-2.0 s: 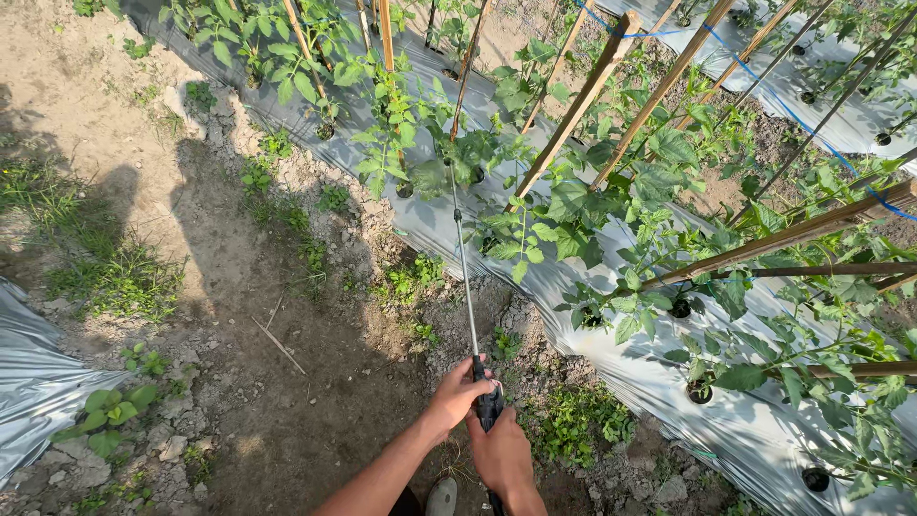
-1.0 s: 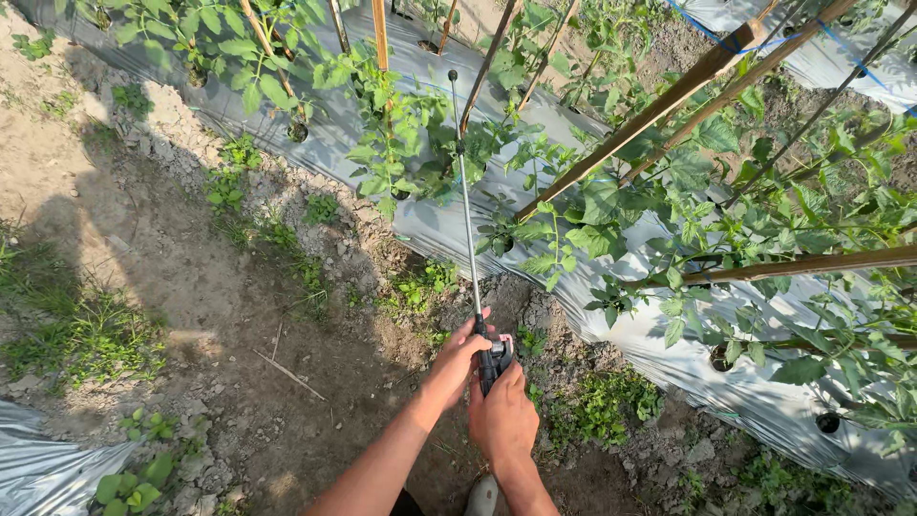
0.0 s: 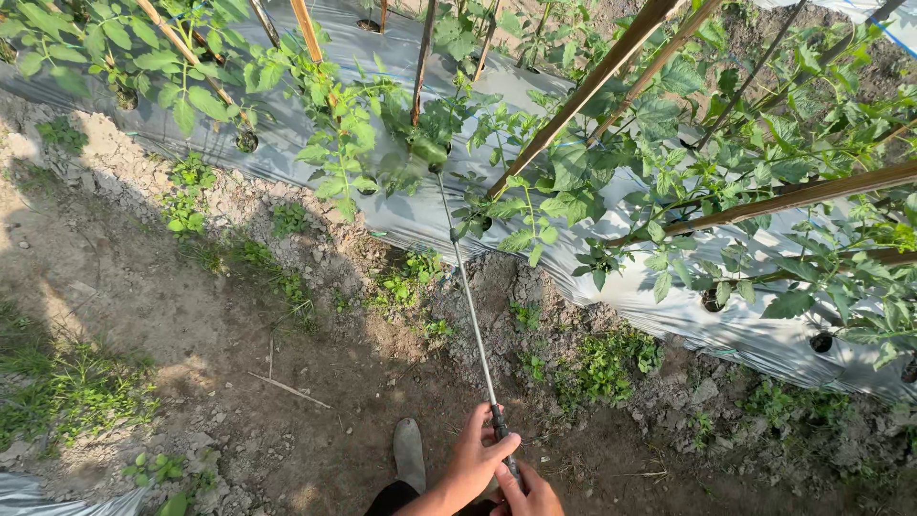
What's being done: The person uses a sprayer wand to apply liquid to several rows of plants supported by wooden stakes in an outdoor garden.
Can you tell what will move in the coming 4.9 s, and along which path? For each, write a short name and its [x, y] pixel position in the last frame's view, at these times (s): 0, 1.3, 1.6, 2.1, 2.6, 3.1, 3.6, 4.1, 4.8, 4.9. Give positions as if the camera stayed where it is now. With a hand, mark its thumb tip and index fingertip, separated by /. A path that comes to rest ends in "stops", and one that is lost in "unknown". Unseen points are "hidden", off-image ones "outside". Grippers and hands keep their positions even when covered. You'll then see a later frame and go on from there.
sprayer wand with black handle: [474, 322] [479, 294] [480, 281] [486, 237] [488, 181] [484, 169] [491, 170] [495, 185] [485, 174] [488, 167]
left hand: [513, 436]/[499, 409] [507, 389]/[480, 386] [498, 375]/[484, 379] [494, 322]/[479, 311] [490, 256]/[469, 233] [488, 253]/[466, 226] [485, 251]/[466, 224] [482, 280]/[468, 251] [449, 324]/[439, 307] [451, 316]/[443, 301]
right hand: [498, 467]/[506, 462] [505, 372]/[461, 378] [507, 360]/[469, 370] [497, 293]/[474, 309] [497, 225]/[474, 237] [493, 212]/[472, 228] [494, 217]/[472, 231] [498, 238]/[474, 254] [467, 258]/[483, 253] [466, 255]/[484, 249]

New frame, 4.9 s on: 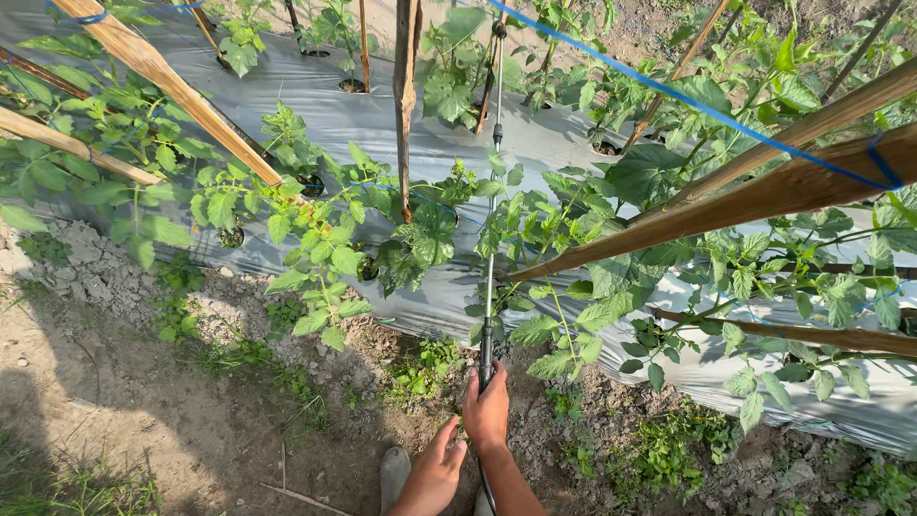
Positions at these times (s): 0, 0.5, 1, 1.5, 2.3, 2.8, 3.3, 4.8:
sprayer wand with black handle: [490, 258] [492, 256] [518, 263] [514, 259] [480, 254] [508, 310] [497, 370] [630, 491]
left hand: [462, 446]/[451, 420] [474, 412]/[470, 382] [473, 415]/[472, 388] [460, 409]/[477, 390] [454, 424]/[448, 408] [502, 455]/[488, 433] outside/[535, 502] outside
right hand: [473, 371]/[494, 358] [470, 379]/[498, 370] [473, 386]/[499, 386] [459, 388]/[485, 387] [456, 384]/[487, 375] [502, 463]/[525, 446] outside outside

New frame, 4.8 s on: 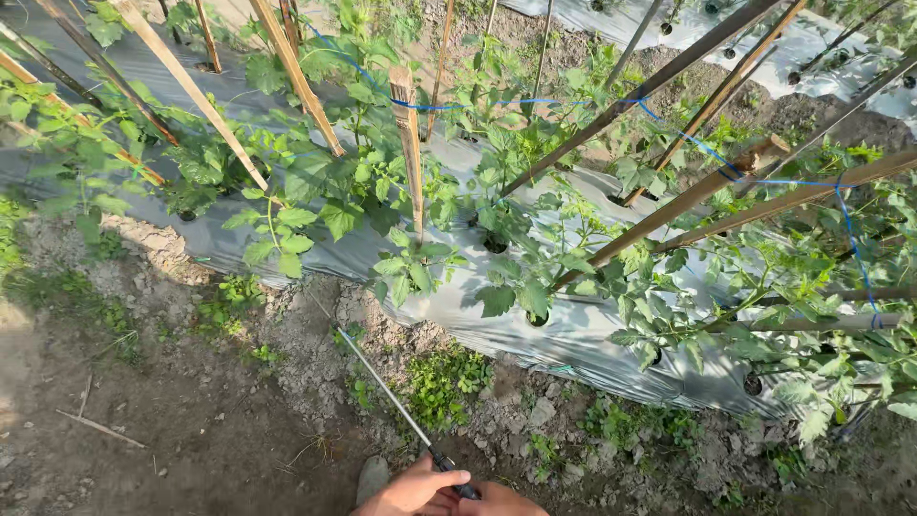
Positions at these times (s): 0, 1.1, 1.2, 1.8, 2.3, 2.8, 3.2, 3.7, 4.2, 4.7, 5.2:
sprayer wand with black handle: [390, 394] [419, 405] [413, 398] [397, 398] [407, 387] [414, 374] [417, 352] [407, 345] [380, 329] [397, 378] [426, 404]
left hand: [467, 478]/[458, 468] [461, 478]/[434, 466] [452, 484]/[416, 460] [419, 495]/[374, 448] [428, 502]/[382, 448] [434, 485]/[389, 431] [429, 443]/[391, 392] [422, 435]/[411, 417] [411, 394]/[383, 358] [420, 461]/[390, 423] [433, 478]/[414, 439]
right hand: [463, 509]/[469, 505] [446, 465]/[427, 499] [436, 468]/[415, 499] [414, 477]/[384, 493] [428, 474]/[393, 494] [432, 463]/[397, 483] [430, 423]/[396, 446] [420, 417]/[392, 448] [412, 375]/[383, 398] [438, 438]/[408, 467] [444, 467]/[422, 488]

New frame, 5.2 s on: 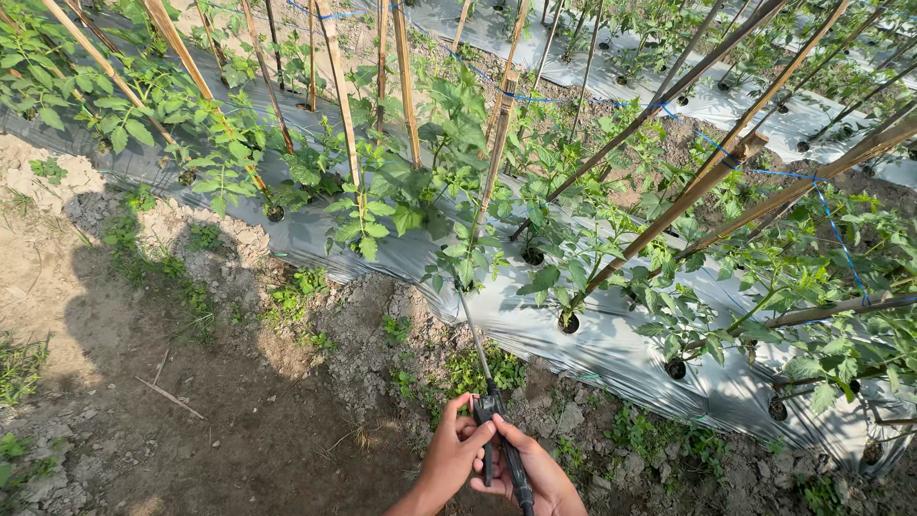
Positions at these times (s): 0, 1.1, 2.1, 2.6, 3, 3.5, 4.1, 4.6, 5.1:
sprayer wand with black handle: [483, 361] [478, 300] [468, 282] [480, 257] [476, 253] [462, 241] [493, 287] [494, 263] [496, 239]
left hand: [489, 424]/[470, 397] [481, 350]/[460, 322] [465, 343]/[450, 317] [460, 339]/[473, 323] [494, 360]/[499, 358] [487, 360]/[493, 350] [517, 396]/[519, 397] [509, 353]/[509, 360] [509, 326]/[502, 335]
right hand: [500, 413]/[480, 431] [489, 343]/[468, 358] [472, 330]/[460, 356] [474, 336]/[470, 357] [474, 354]/[505, 361] [468, 353]/[501, 357] [502, 395]/[534, 402] [503, 358]/[527, 361] [496, 330]/[524, 342]

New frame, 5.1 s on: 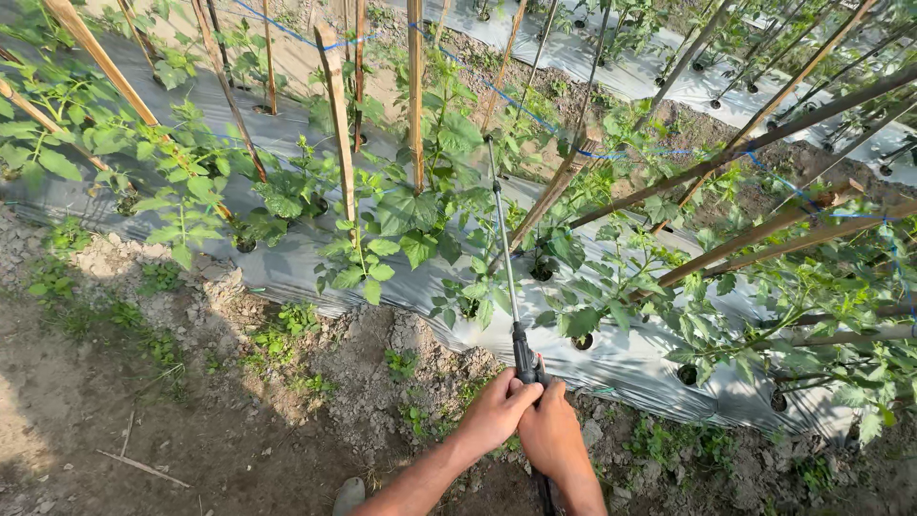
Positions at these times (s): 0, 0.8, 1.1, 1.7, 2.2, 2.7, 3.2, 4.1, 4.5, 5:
sprayer wand with black handle: [510, 280] [476, 254] [464, 237] [460, 228] [461, 215] [453, 212] [454, 217] [448, 287] [460, 402] [467, 440]
left hand: [535, 386]/[527, 394] [464, 331]/[472, 331] [449, 320]/[452, 318] [450, 307]/[450, 292] [434, 290]/[428, 269] [410, 291]/[407, 272] [411, 312]/[402, 293] [451, 410]/[443, 392] outside outside
right hand: [519, 387]/[548, 393] [466, 325]/[483, 340] [449, 298]/[477, 308] [449, 273]/[447, 296] [465, 236]/[445, 239] [455, 224]/[439, 225] [460, 240]/[438, 238] [426, 430]/[455, 416] outside outside

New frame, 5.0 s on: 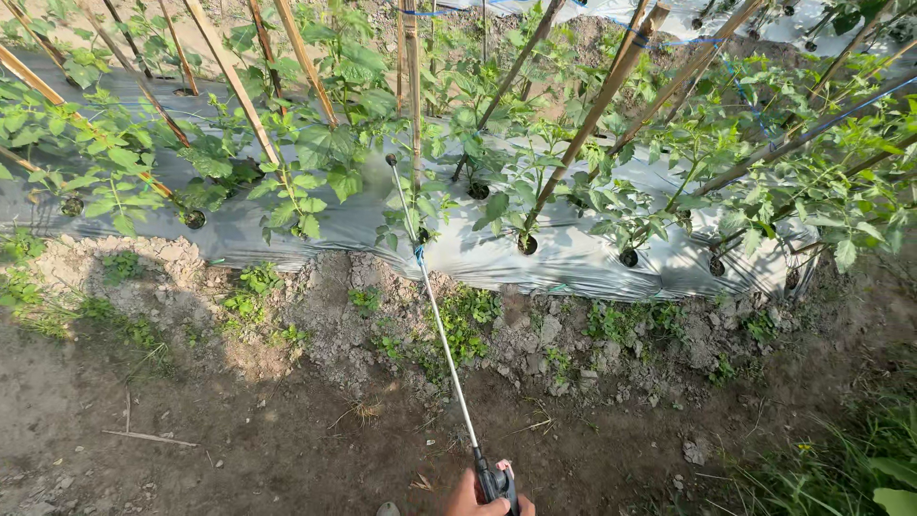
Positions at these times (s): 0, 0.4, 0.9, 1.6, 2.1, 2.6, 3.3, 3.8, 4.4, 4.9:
sprayer wand with black handle: [446, 344] [520, 329] [524, 299] [526, 285] [507, 266] [504, 263] [503, 317] [498, 326] [504, 300] [543, 283]
left hand: [507, 499]/[501, 466] [550, 489]/[537, 468] [555, 418]/[540, 411] [555, 427]/[541, 422] [538, 396]/[528, 392] [531, 391]/[522, 383] [520, 435]/[509, 429] [504, 397]/[487, 396] [529, 367]/[497, 340] [564, 345]/[533, 325]
right hand: [476, 498]/[508, 463] [521, 492]/[551, 462] [535, 445]/[562, 422] [533, 453]/[563, 427] [525, 431]/[548, 408] [517, 424]/[542, 396] [503, 464]/[527, 442] [491, 410]/[477, 413] [514, 342]/[497, 349] [549, 326]/[531, 330]

